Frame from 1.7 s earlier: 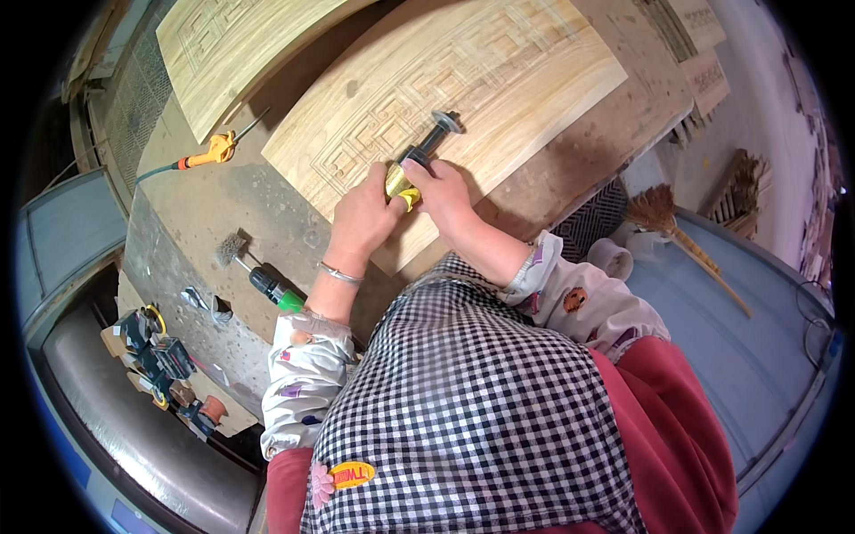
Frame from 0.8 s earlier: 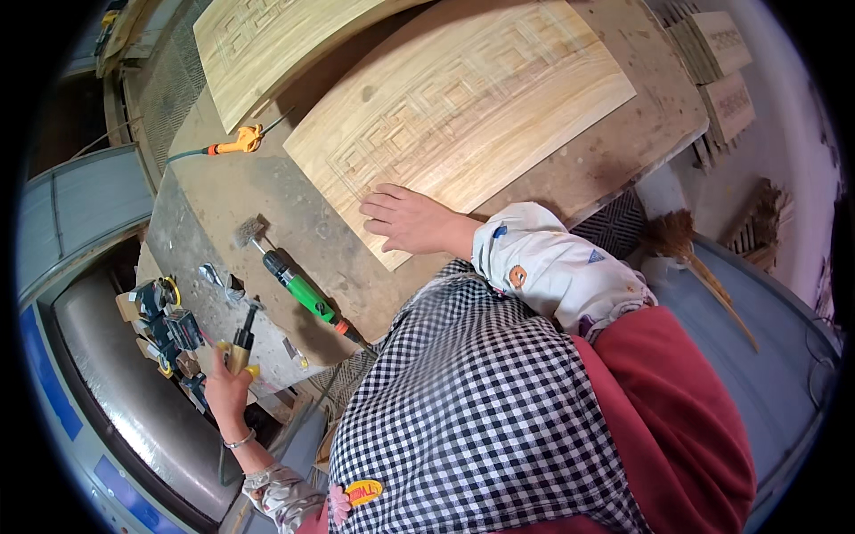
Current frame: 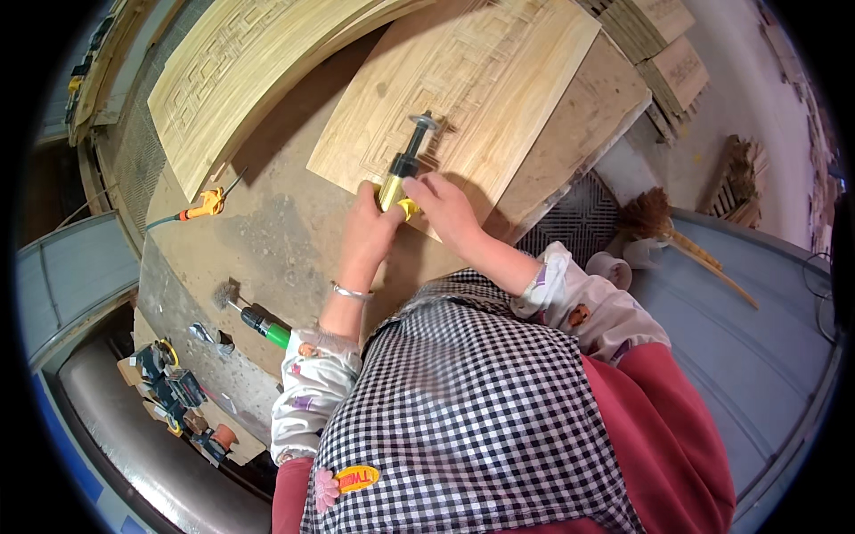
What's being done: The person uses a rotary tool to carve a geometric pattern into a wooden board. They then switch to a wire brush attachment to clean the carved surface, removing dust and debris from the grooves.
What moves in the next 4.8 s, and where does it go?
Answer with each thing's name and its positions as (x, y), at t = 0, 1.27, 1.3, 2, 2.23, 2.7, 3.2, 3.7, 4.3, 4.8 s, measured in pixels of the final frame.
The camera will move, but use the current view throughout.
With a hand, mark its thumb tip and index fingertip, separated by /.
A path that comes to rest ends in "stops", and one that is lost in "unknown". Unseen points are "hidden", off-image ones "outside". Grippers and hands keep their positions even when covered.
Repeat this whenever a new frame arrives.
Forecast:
gold and black rotary tool with disc: (401, 170) (409, 172) (412, 173) (399, 172) (379, 179) (380, 192) (382, 188) (379, 179) (411, 197) (402, 193)
left hand: (399, 207)/(382, 203) (405, 206)/(386, 190) (407, 208)/(388, 191) (396, 208)/(378, 198) (375, 217)/(359, 207) (379, 225)/(362, 209) (379, 223)/(362, 206) (380, 212)/(362, 200) (407, 229)/(391, 215) (402, 229)/(384, 219)
right hand: (408, 183)/(413, 189) (408, 173)/(413, 189) (410, 175)/(414, 191) (397, 175)/(405, 191) (378, 183)/(386, 198) (377, 193)/(387, 209) (380, 190)/(388, 203) (376, 182)/(389, 200) (407, 199)/(413, 215) (399, 199)/(409, 212)

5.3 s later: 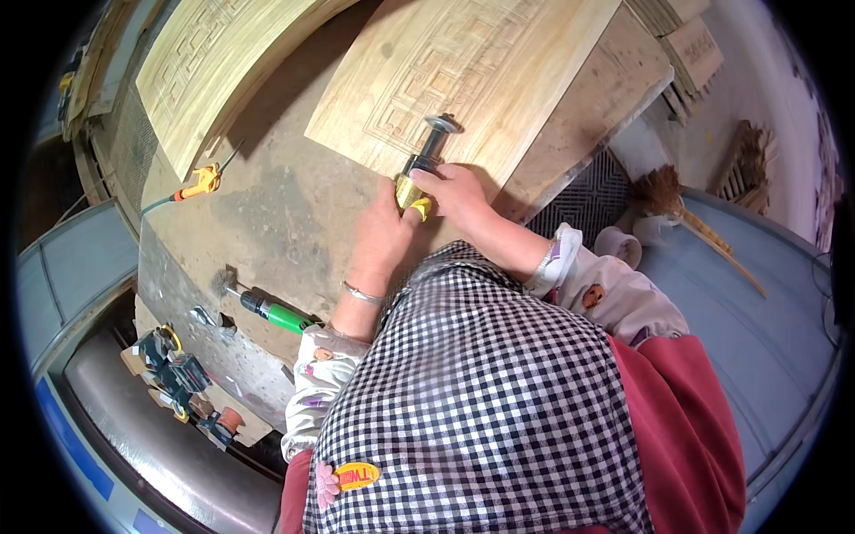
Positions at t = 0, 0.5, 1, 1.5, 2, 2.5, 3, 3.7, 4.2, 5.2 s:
gold and black rotary tool with disc: (418, 172) (399, 197) (404, 205) (370, 188) (370, 190) (394, 182) (386, 160) (333, 224) (276, 348) (246, 370)
carved wooden board: (461, 51) (461, 51) (461, 51) (461, 51) (461, 51) (461, 51) (461, 51) (463, 58) (464, 97) (415, 183)
left hand: (412, 207)/(394, 194) (395, 233)/(378, 222) (401, 239)/(384, 224) (373, 223)/(356, 209) (373, 226)/(356, 216) (394, 220)/(378, 209) (384, 198)/(370, 184) (344, 249)/(342, 239) (298, 350)/(297, 344) (307, 302)/(286, 296)
right hand: (412, 171)/(418, 191) (394, 198)/(408, 212) (401, 208)/(413, 222) (370, 190)/(389, 205) (368, 195)/(388, 210) (393, 188)/(405, 200) (383, 165)/(396, 181) (462, 127)/(457, 80) (479, 172)/(470, 118) (452, 261)/(436, 201)

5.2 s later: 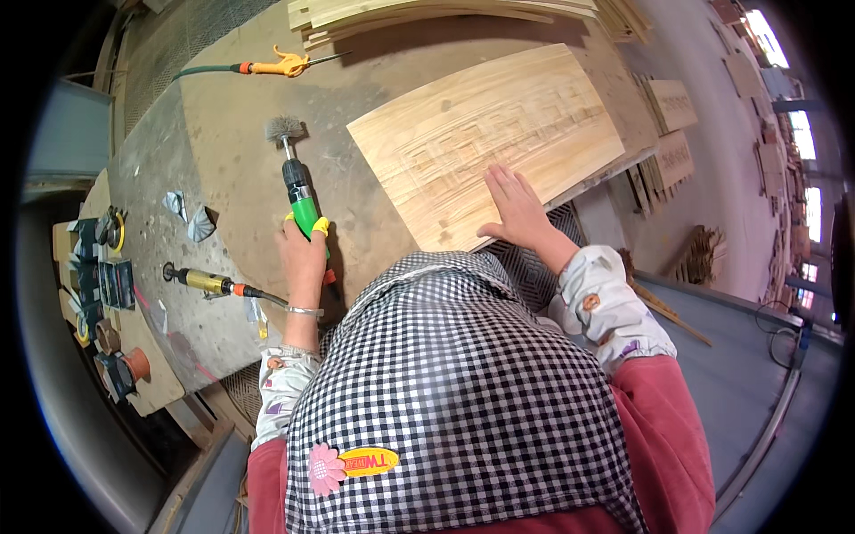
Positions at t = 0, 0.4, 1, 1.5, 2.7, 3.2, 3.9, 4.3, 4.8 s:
green rotary tool with wire brush: (303, 204) (301, 202) (310, 211) (381, 221) (391, 135) (374, 190) (433, 178) (471, 195) (476, 163)
carved wooden board: (492, 142) (490, 136) (475, 94) (403, 99) (403, 99) (403, 99) (456, 146) (518, 166) (540, 154)
left hand: (318, 229)/(292, 218) (323, 226)/(296, 215) (328, 238)/(298, 227) (372, 246)/(378, 242) (393, 184)/(404, 185) (385, 234)/(395, 230) (414, 223)/(421, 225) (445, 229)/(443, 231) (441, 195)/(438, 200)
right hand: (480, 229)/(489, 170) (482, 244)/(484, 176) (401, 199)/(422, 139) (384, 196)/(375, 166) (338, 175)/(350, 173) (354, 108)/(357, 95) (529, 113)/(539, 93) (602, 199)/(618, 190) (528, 180)/(561, 163)

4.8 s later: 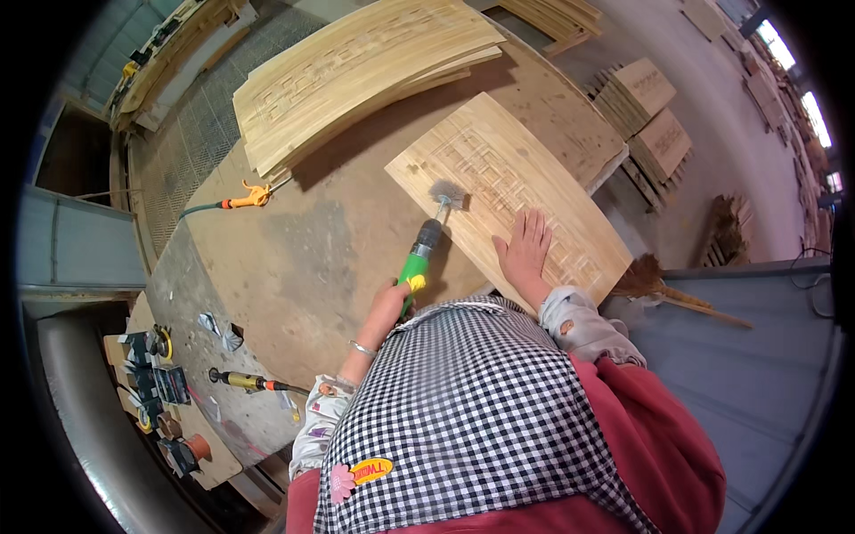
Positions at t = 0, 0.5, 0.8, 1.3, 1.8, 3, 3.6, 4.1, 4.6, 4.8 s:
green rotary tool with wire brush: (419, 255) (407, 213) (414, 173) (407, 191) (402, 206) (419, 161) (423, 163) (426, 176) (431, 194) (448, 163)
carved wooden board: (508, 207) (502, 185) (492, 169) stops
left hand: (408, 286)/(411, 288) (400, 238)/(402, 241) (407, 196)/(409, 200) (403, 209)/(408, 212) (399, 222)/(403, 228) (410, 184)/(415, 193) (414, 189)/(417, 198) (416, 199)/(420, 207) (421, 219)/(425, 226) (434, 196)/(436, 203)
right hand: (497, 240)/(523, 212) (442, 205)/(447, 174) (399, 153)/(400, 156) (373, 180)/(380, 183) (371, 194)/(377, 197) (382, 154)/(391, 156) (383, 154)/(390, 158) (390, 164)/(394, 162) (394, 182)/(395, 178) (409, 149)/(410, 146)

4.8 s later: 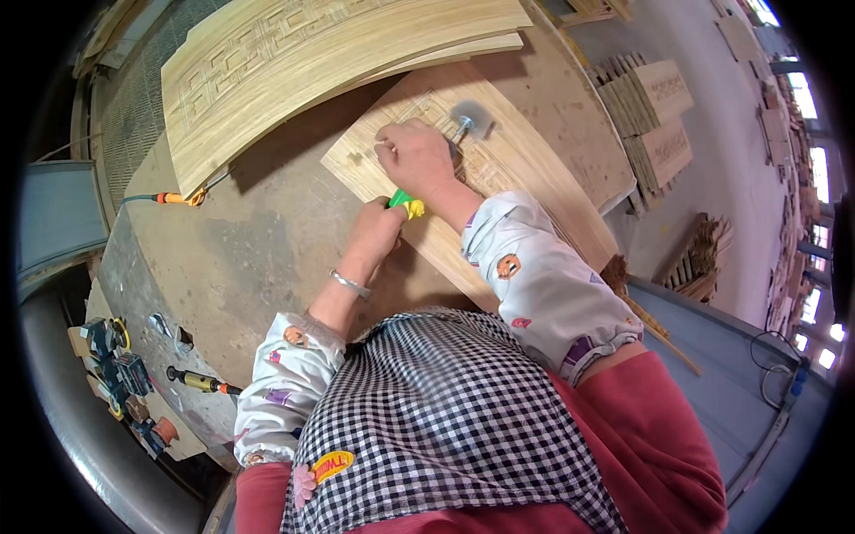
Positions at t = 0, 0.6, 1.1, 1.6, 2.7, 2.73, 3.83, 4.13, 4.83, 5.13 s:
green rotary tool with wire brush: (421, 178) (404, 207) (417, 195) (418, 202) (415, 237) (410, 243) (450, 213) (446, 243) (413, 280) (424, 266)
left hand: (398, 216)/(400, 220) (384, 245)/(389, 246) (398, 234)/(398, 234) (391, 247)/(393, 248) (399, 263)/(400, 266) (396, 269)/(397, 272) (426, 245)/(421, 252) (429, 271)/(427, 275) (398, 302)/(399, 297) (408, 298)/(408, 296)
right hand: (374, 155)/(376, 149) (361, 193)/(362, 183) (376, 175)/(378, 170) (370, 193)/(373, 189) (383, 201)/(384, 195) (379, 208)/(379, 202) (408, 186)/(410, 180) (409, 216)/(410, 212) (375, 259)/(379, 254) (385, 247)/(389, 245)

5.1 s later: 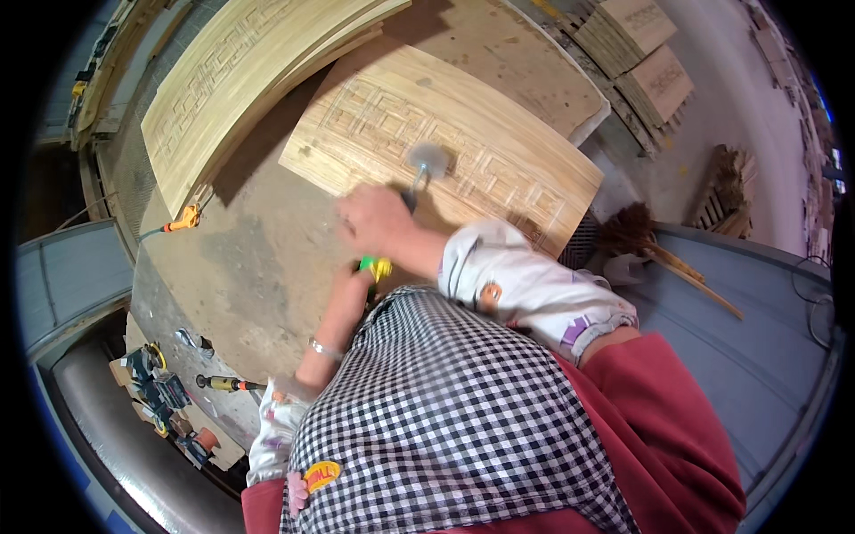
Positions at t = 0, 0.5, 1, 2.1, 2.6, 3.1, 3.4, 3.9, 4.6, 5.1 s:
green rotary tool with wire brush: (387, 234) (415, 205) (422, 208) (412, 272) (431, 251) (484, 224) (443, 279) (504, 220) (497, 221) (473, 237)
left hand: (374, 267)/(381, 267) (400, 237)/(403, 243) (408, 240)/(408, 245) (397, 294)/(400, 290) (413, 274)/(418, 276) (453, 244)/(451, 247) (410, 298)/(413, 295) (470, 240)/(463, 244) (465, 246)/(462, 248) (440, 259)/(439, 255)
right hand: (345, 223)/(349, 220) (371, 189)/(376, 184) (377, 190)/(381, 186) (374, 251)/(380, 249) (395, 222)/(397, 217) (461, 187)/(466, 186) (421, 243)/(426, 245) (482, 186)/(486, 181) (475, 190)/(481, 189) (449, 206)/(456, 200)

